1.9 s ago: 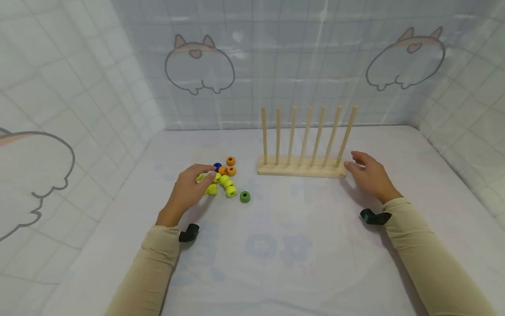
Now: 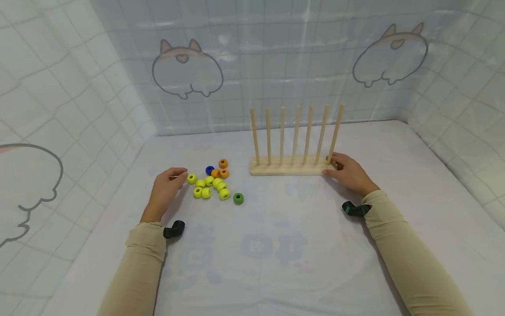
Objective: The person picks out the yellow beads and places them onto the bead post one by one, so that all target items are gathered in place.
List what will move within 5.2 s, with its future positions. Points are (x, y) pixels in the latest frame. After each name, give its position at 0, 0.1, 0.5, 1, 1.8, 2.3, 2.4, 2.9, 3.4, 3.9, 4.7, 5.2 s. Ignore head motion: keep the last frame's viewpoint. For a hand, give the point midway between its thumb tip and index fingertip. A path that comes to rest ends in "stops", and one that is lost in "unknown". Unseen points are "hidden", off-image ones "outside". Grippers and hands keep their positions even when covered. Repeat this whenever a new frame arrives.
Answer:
yellow bead: (192, 179) (192, 179) (191, 179) (192, 179) (195, 173) (202, 164) (206, 162) (214, 159) (226, 149) (235, 138) (241, 128) (241, 121)
left hand: (177, 171) (178, 172) (182, 177) (183, 179) (186, 172) (194, 162) (197, 161) (207, 158) (219, 147) (228, 136) (234, 124) (234, 118)

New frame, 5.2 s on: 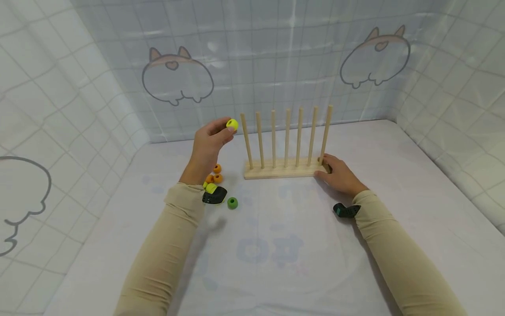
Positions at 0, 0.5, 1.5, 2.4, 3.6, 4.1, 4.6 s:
yellow bead: (232, 125) (231, 120) (234, 112) (240, 111) (241, 113) stops
left hand: (225, 122) (223, 118) (227, 110) (232, 108) (234, 110) stops

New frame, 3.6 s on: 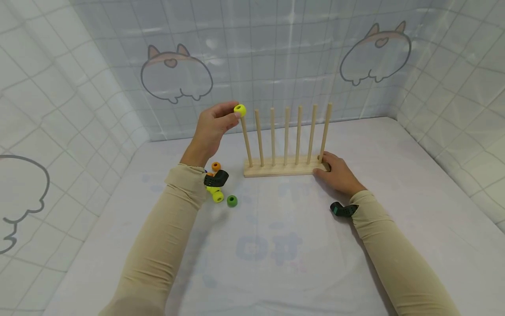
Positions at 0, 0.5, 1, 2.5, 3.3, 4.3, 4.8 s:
yellow bead: (240, 111) (241, 112) (242, 114) (250, 164) stops
left hand: (233, 108) (234, 110) (233, 112) (215, 131) (196, 160) (174, 178) (173, 184)

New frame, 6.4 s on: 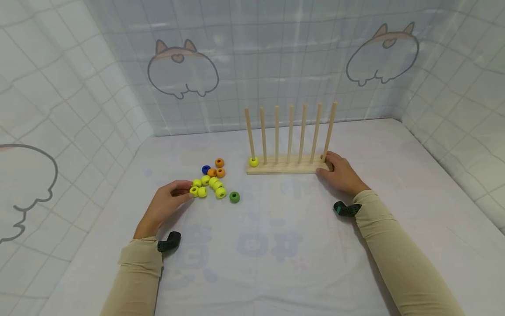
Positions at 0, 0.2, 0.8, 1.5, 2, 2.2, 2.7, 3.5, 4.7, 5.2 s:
yellow bead: (194, 191) (194, 191) (194, 191) (192, 189) (192, 188) (192, 186) (196, 178) (206, 171) (231, 157) (236, 149)
left hand: (184, 190) (185, 190) (185, 191) (184, 189) (183, 187) (183, 185) (189, 176) (199, 170) (225, 155) (231, 145)

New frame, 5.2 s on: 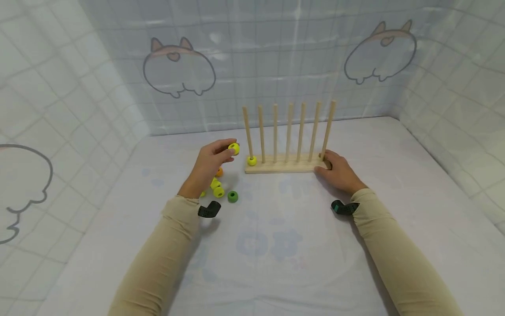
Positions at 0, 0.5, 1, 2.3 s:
yellow bead: (234, 148) (233, 130) (234, 115) (241, 103)
left hand: (229, 145) (227, 127) (228, 111) (234, 100)

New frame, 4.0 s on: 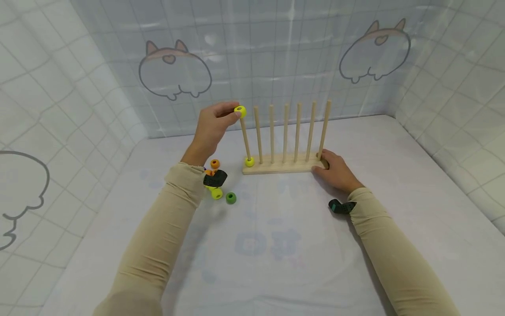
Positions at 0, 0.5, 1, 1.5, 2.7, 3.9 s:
yellow bead: (240, 111) (240, 112) (243, 117) (249, 157) stops
left hand: (233, 108) (233, 109) (233, 109) (226, 113) (189, 159) (182, 181)

